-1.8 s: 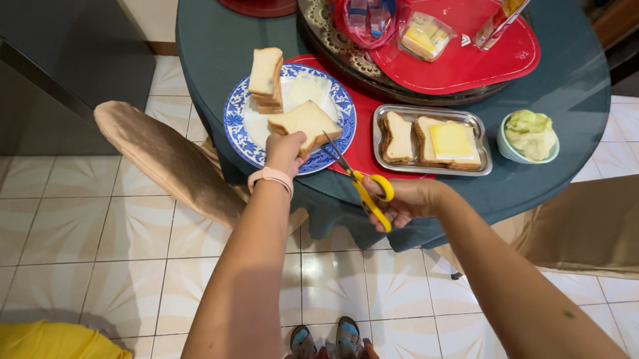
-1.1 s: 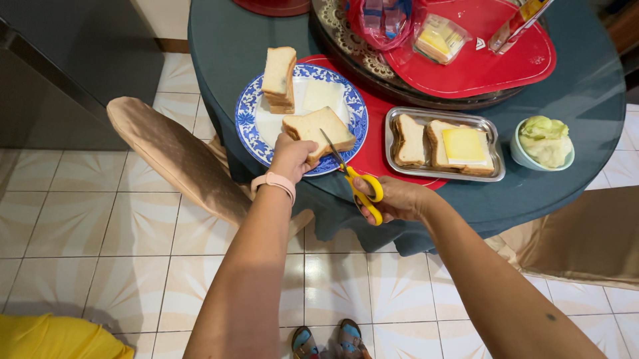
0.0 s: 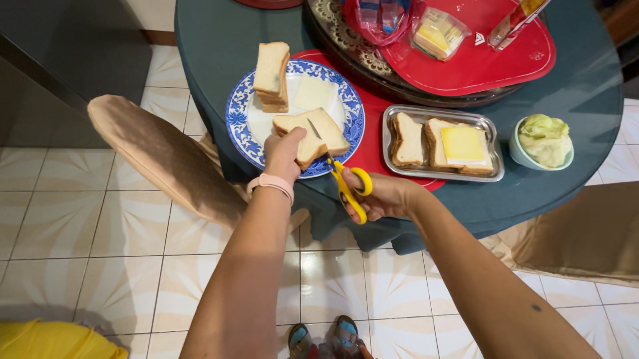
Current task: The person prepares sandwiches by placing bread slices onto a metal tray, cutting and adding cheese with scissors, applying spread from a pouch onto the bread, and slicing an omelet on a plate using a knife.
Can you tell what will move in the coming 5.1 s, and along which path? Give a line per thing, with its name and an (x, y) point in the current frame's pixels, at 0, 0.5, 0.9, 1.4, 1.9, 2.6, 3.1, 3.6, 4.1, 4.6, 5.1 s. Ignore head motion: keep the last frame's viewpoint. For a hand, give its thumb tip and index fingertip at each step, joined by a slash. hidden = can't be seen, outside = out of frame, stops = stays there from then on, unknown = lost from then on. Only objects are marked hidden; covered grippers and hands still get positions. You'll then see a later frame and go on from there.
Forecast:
yellow-handled scissors: (340, 176) (334, 168) (330, 159) (329, 152) (369, 108) (426, 66) stops
cut white bread slice: (302, 136) (297, 136) (297, 134) (296, 137) (318, 119) (356, 81) (321, 97) (307, 106) (315, 78) (346, 99) (377, 130)
cut-off half slice of bread: (329, 131) (324, 129) (326, 126) (330, 135) (330, 135) (330, 135) (330, 135) (322, 134) (310, 114) (300, 97) (300, 97)
curved half slice of bread: (407, 140) (407, 140) (407, 140) (407, 140) (407, 140) (407, 140) (407, 140) (407, 140) (407, 140) (407, 140) (402, 125)
left hand: (305, 129)/(298, 122) (301, 130)/(294, 120) (304, 129)/(299, 117) (300, 129)/(295, 120) (316, 111)/(317, 99) (357, 70)/(356, 69) (322, 87)/(323, 86) (306, 93)/(308, 88) (315, 65)/(308, 48) (348, 88)/(348, 84) (382, 119)/(372, 112)
right hand: (343, 169)/(346, 200) (331, 167)/(342, 193) (326, 153)/(332, 179) (323, 159)/(332, 176) (375, 123)/(385, 126) (448, 75)/(447, 69) (345, 114)/(345, 114) (317, 112)/(319, 115) (314, 86)/(318, 84) (379, 93)/(378, 95) (392, 136)/(417, 120)

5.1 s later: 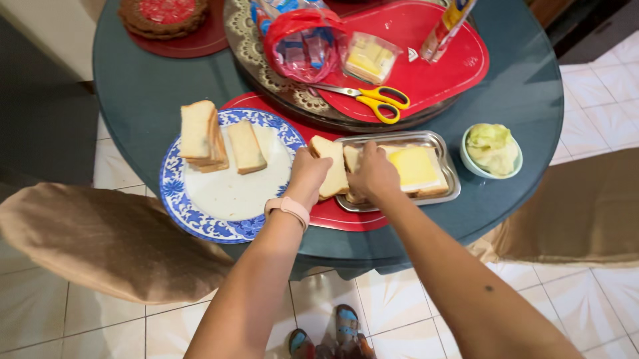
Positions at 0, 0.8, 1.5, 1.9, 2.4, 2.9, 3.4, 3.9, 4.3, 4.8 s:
cut white bread slice: (330, 166) (343, 169) (349, 164) (344, 164) (342, 166) (344, 163) (348, 155) stops
yellow cheese slice: (412, 166) (412, 166) (412, 166) (412, 166) (412, 166) (412, 166) (412, 166) (409, 164) (417, 163) (426, 159)
rectangular half slice of bread: (437, 175) (437, 175) (437, 175) (434, 164) (430, 164) (437, 160) (436, 151) (441, 153) (444, 154) (449, 156)
curved half slice of bread: (352, 162) (364, 166) (380, 162) stops
left hand: (331, 158)/(321, 150) (343, 162)/(324, 154) (342, 158)/(338, 152) (337, 159)/(337, 153) (336, 162)/(329, 155) (337, 163)/(329, 154) (343, 159)/(317, 135) (394, 164)/(387, 159) (399, 165)/(396, 167) (401, 172)/(395, 171)
right hand: (346, 173)/(368, 151) (362, 178)/(375, 156) (450, 163)/(450, 156) (441, 162)/(443, 160) (435, 169)/(438, 171) (444, 166)/(443, 161) (432, 159)/(435, 142) (422, 163)/(414, 142) (426, 156)/(416, 145) (440, 146)/(428, 139)

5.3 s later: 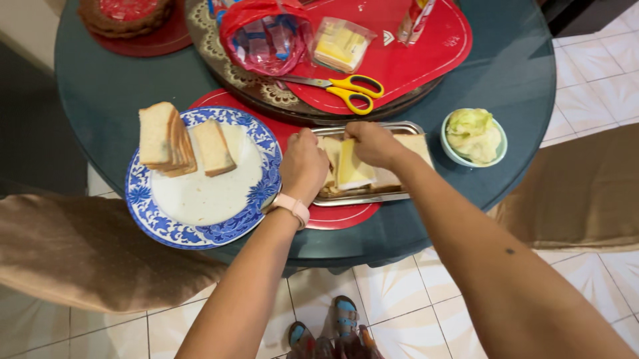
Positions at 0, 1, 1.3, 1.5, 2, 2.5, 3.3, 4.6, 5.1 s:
yellow cheese slice: (353, 165) (358, 169) (357, 167) (358, 163) (362, 156) (275, 132) (204, 150) (272, 136) (336, 152)
white cheese separator paper: (355, 183) (364, 186) (364, 184) (366, 182) (364, 179) (283, 150) hidden (178, 163) (203, 159)
left hand: (319, 149)/(313, 141) (320, 166)/(309, 161) (324, 166)/(301, 147) (322, 156)/(294, 122) (340, 155)/(333, 137) (279, 138)/(283, 126) (205, 134)/(202, 131) (223, 145)/(227, 146) (324, 148)/(331, 141)
right hand: (358, 144)/(350, 143) (344, 161)/(345, 139) (350, 160)/(351, 135) (364, 152)/(372, 137) (377, 145)/(385, 141) (301, 129)/(301, 111) (208, 149)/(207, 139) (290, 112)/(286, 116) (352, 144)/(348, 140)

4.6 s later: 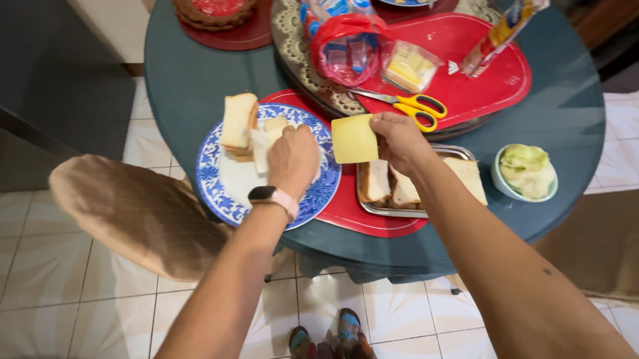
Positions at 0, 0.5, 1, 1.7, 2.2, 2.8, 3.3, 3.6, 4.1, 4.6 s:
cut white bread slice: (376, 179) (376, 179) (376, 179) (376, 179) (376, 179) (376, 179) (376, 179) (400, 173) (388, 164) (378, 151)
yellow cheese slice: (354, 139) (403, 164) (417, 167) (419, 158) (422, 154) (428, 168) (438, 183) (439, 176) (429, 166) (428, 169)
white cheese separator paper: (264, 147) (286, 148) stops
left hand: (304, 138)/(304, 140) (392, 158)/(398, 153) (407, 163)/(419, 160) (418, 163)/(427, 159) (417, 164)/(425, 154) (425, 159)/(423, 154) (388, 156)/(384, 154) (386, 169)/(365, 156) (373, 160)/(370, 163) (361, 149)/(369, 147)
right hand: (371, 120)/(367, 122) (419, 159)/(414, 155) (428, 163)/(424, 162) (425, 163)/(416, 159) (424, 160)/(417, 159) (437, 169)/(434, 162) (449, 182)/(454, 175) (447, 170)/(454, 168) (435, 161)/(436, 155) (436, 167)/(438, 162)

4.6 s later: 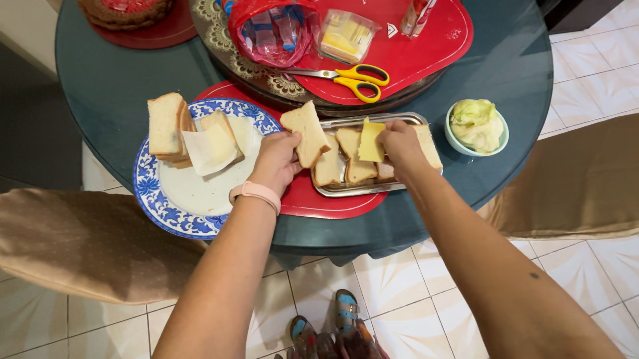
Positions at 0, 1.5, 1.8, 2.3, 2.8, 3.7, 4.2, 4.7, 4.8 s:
cut white bread slice: (307, 133) (308, 135) (309, 135) (320, 146) (318, 145) (311, 132) stops
yellow cheese slice: (371, 141) (360, 153) (355, 152) (360, 156) (361, 156) (369, 150) (383, 150) (373, 152) (372, 153)
left hand: (299, 133)/(308, 130) (301, 133)/(306, 130) (302, 131)/(309, 130) (315, 141)/(317, 144) (312, 139)/(312, 143) (343, 137)/(352, 126) (369, 140)/(367, 135) (362, 137)/(366, 136) (362, 137)/(364, 135)
right hand: (379, 138)/(380, 132) (354, 144)/(349, 141) (350, 141)/(352, 140) (350, 138)/(355, 138) (346, 141)/(354, 142) (357, 135)/(357, 137) (374, 133)/(375, 136) (366, 137)/(374, 133) (368, 138)/(375, 134)

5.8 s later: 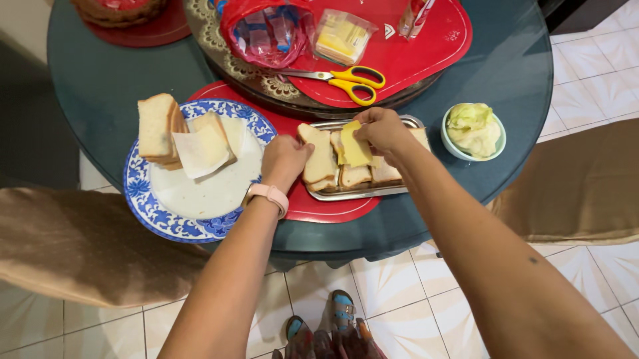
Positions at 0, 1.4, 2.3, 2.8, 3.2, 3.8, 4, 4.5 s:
cut white bread slice: (318, 153) (321, 156) (311, 141) stops
yellow cheese slice: (355, 144) (348, 153) (380, 142) (397, 140) (384, 139) (354, 136) (354, 136) hidden
curved half slice of bread: (352, 171) (352, 171) (359, 160) (362, 157) (358, 160) (352, 160) (351, 160) (359, 150)
left hand: (312, 147)/(299, 156) (314, 149)/(305, 149) (349, 143)/(349, 140) (355, 134)/(360, 127) (360, 131)/(349, 120) (343, 130)/(337, 124) (346, 132)/(340, 123) (351, 142)/(355, 130)
right hand: (354, 133)/(352, 123) (360, 145)/(356, 133) (382, 142)/(391, 138) (399, 137)/(409, 132) (389, 137)/(390, 132) (361, 146)/(363, 140) (363, 147)/(364, 142) (363, 151)/(368, 141)

